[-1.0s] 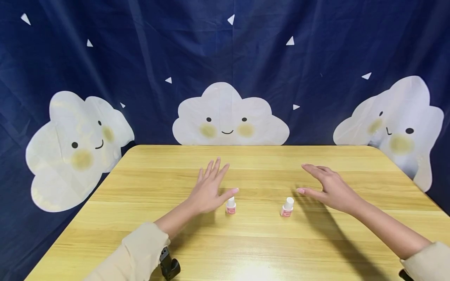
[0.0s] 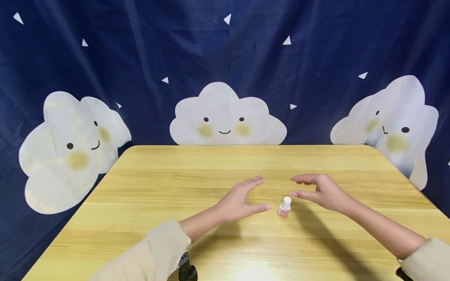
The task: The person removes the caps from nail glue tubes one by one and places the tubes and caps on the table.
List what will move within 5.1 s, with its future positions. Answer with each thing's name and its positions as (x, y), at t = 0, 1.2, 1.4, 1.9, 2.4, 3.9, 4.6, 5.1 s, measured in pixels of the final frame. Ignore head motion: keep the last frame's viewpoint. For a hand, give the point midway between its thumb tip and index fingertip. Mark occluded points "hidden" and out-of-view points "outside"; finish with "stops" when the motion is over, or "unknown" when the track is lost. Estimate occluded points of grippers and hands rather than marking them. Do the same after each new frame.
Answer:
left hand: (268, 193) (280, 209) (280, 209) (284, 210) stops
right hand: (292, 188) (286, 200) stops

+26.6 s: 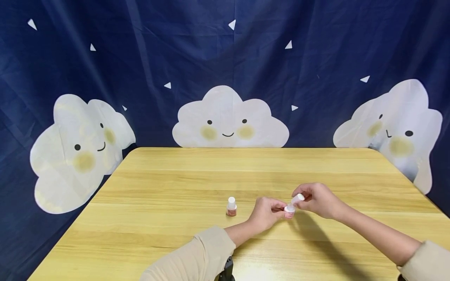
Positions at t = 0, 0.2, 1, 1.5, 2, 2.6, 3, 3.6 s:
white nail glue cap with brush: (298, 199) (300, 199) (305, 204) (307, 206) (310, 208) (308, 209) (306, 209) (304, 212)
right hand: (294, 204) (295, 204) (300, 209) (302, 210) (304, 212) (305, 210) (304, 211) (303, 214)

